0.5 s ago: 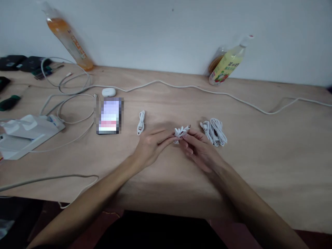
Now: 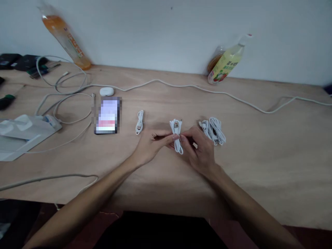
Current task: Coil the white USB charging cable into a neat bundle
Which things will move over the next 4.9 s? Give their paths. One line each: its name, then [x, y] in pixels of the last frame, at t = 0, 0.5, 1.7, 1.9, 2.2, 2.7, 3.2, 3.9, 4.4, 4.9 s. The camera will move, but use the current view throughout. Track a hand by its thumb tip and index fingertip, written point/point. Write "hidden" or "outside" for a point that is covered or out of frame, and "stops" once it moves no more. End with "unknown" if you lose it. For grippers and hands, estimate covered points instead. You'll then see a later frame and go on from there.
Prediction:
coiled white USB cable: [177, 136] [176, 134] [175, 134] [175, 135] [173, 135] [175, 135] [175, 139] [181, 134] [183, 134] [182, 127]
left hand: [184, 137]/[182, 145] [181, 134]/[182, 143] [179, 134]/[181, 142] [181, 139]/[183, 140] [182, 143]/[181, 142] [185, 143]/[185, 139] [188, 149]/[182, 148] [188, 145]/[181, 152] [185, 142]/[183, 137] [181, 136]/[178, 141]
right hand: [181, 136]/[179, 143] [181, 135]/[180, 139] [177, 136]/[179, 136] [179, 134]/[179, 139] [176, 135]/[176, 140] [175, 132]/[179, 136] [171, 135]/[173, 135] [178, 129]/[179, 128] [177, 130]/[181, 137] [180, 131]/[175, 129]

